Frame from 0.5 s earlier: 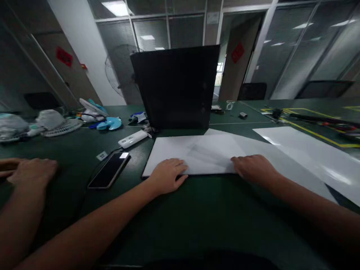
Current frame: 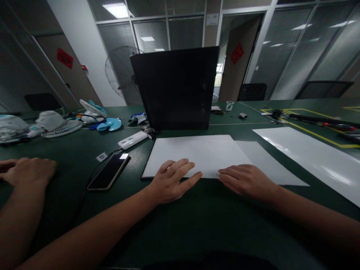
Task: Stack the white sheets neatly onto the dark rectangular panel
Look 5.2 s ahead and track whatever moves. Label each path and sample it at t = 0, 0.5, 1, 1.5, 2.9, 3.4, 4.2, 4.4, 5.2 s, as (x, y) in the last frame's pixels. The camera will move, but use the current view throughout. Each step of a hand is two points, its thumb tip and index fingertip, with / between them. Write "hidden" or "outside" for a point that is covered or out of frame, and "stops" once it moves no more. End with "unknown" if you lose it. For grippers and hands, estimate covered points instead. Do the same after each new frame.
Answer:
glossy white sheet: (316, 157) (316, 157) (316, 157) (316, 157) (319, 157) (317, 154) (214, 160) (204, 156) (193, 154)
translucent white sheet: (236, 159) (208, 156) (197, 155) (195, 156) (196, 156) (196, 156) (196, 156) hidden hidden
left hand: (191, 180)/(199, 174) (173, 170)/(174, 168) (178, 177)/(179, 173) (180, 178)/(180, 176) (185, 178)/(183, 173) (186, 177)/(182, 173) (181, 168)/(187, 163) (170, 164)/(175, 161) (176, 174)/(182, 163)
right hand: (226, 180)/(220, 178) (232, 171)/(223, 164) (232, 170)/(225, 167) (229, 171)/(222, 169) (271, 146)/(279, 146) (284, 141)/(288, 144) (224, 177)/(214, 163) (228, 175)/(218, 162) (230, 170)/(219, 162)

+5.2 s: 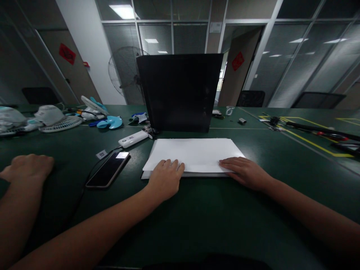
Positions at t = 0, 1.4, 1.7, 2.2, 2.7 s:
left hand: (177, 175)/(182, 165) (165, 155)/(159, 155) (166, 157)/(158, 151) (168, 160)/(157, 152) (169, 160)/(155, 152)
right hand: (229, 173)/(219, 165) (238, 157)/(240, 151) (237, 160)/(236, 152) (237, 160)/(235, 153) (238, 155)/(238, 151)

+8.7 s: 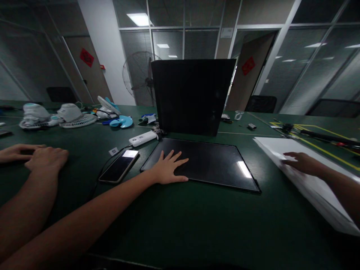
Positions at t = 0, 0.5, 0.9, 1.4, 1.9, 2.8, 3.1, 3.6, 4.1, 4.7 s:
dark rectangular panel: (201, 162) (207, 159) (207, 159) (171, 145) (171, 145) (171, 145) hidden hidden hidden hidden
glossy white sheet: (308, 165) (308, 166) (309, 164) (263, 146) (223, 160) (212, 160) (208, 159) (206, 159) (190, 159) hidden
translucent white sheet: hidden hidden hidden (324, 170) (324, 170) hidden hidden (319, 163) (249, 161) (218, 159)
left hand: (189, 180)/(189, 159) (200, 184)/(196, 161) (177, 180)/(181, 159) (176, 176)/(181, 156) (177, 166)/(179, 155) (174, 162)/(174, 154) (175, 162)/(168, 157) (171, 157)/(165, 148) (170, 154)/(167, 146) (173, 162)/(171, 150)
right hand: (283, 160)/(283, 158) (278, 158)/(284, 153) (281, 161)/(285, 155) (271, 152)/(265, 141) (232, 186)/(220, 169) unknown

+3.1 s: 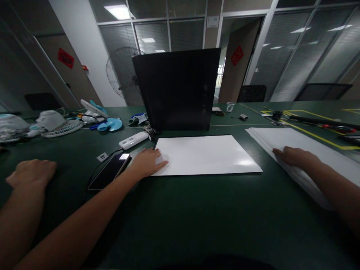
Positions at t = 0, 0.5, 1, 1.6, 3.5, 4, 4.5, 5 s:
glossy white sheet: (201, 154) (199, 155) (184, 157) hidden hidden hidden hidden hidden
translucent white sheet: hidden (306, 146) (240, 153) (207, 155) (198, 156) (198, 156) hidden hidden
translucent white sheet: hidden (310, 159) (310, 159) (310, 159) hidden (248, 141) (210, 154) (206, 155)
left hand: (168, 162)/(161, 157) (164, 156)/(157, 148) (162, 154)/(159, 146) (165, 161)/(164, 149) (159, 155)/(160, 152) (160, 155)/(160, 150) (160, 153)/(161, 149) (162, 157)/(161, 151)

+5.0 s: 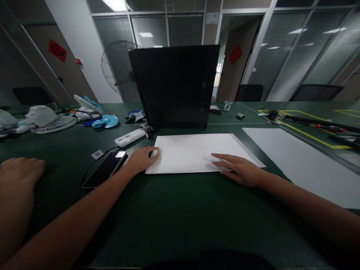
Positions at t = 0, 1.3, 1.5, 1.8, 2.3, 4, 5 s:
translucent white sheet: (307, 160) (307, 160) (307, 160) (307, 160) (307, 160) hidden (297, 154)
left hand: (159, 155)/(158, 149) (158, 154)/(161, 150) (158, 154)/(160, 149) (158, 154)/(161, 150) (165, 167)/(166, 152) (161, 154)/(159, 146) (161, 156)/(159, 147)
right hand: (224, 173)/(212, 163) (233, 170)/(231, 150) (235, 174)/(231, 150) (237, 171)/(232, 152) (237, 170)/(229, 153) unknown

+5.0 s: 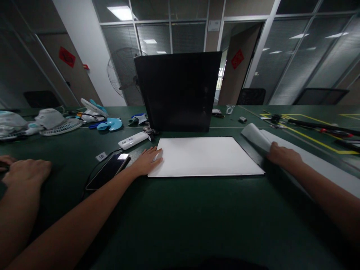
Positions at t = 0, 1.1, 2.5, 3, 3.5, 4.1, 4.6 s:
translucent white sheet: (301, 159) (220, 158) (206, 159) (205, 159) (203, 156) stops
right hand: (267, 152)/(272, 149) (229, 181)/(216, 169) (248, 149)/(244, 141) (244, 154)/(245, 141) (245, 151)/(250, 138) (242, 153)/(244, 140) (243, 154)/(241, 142)

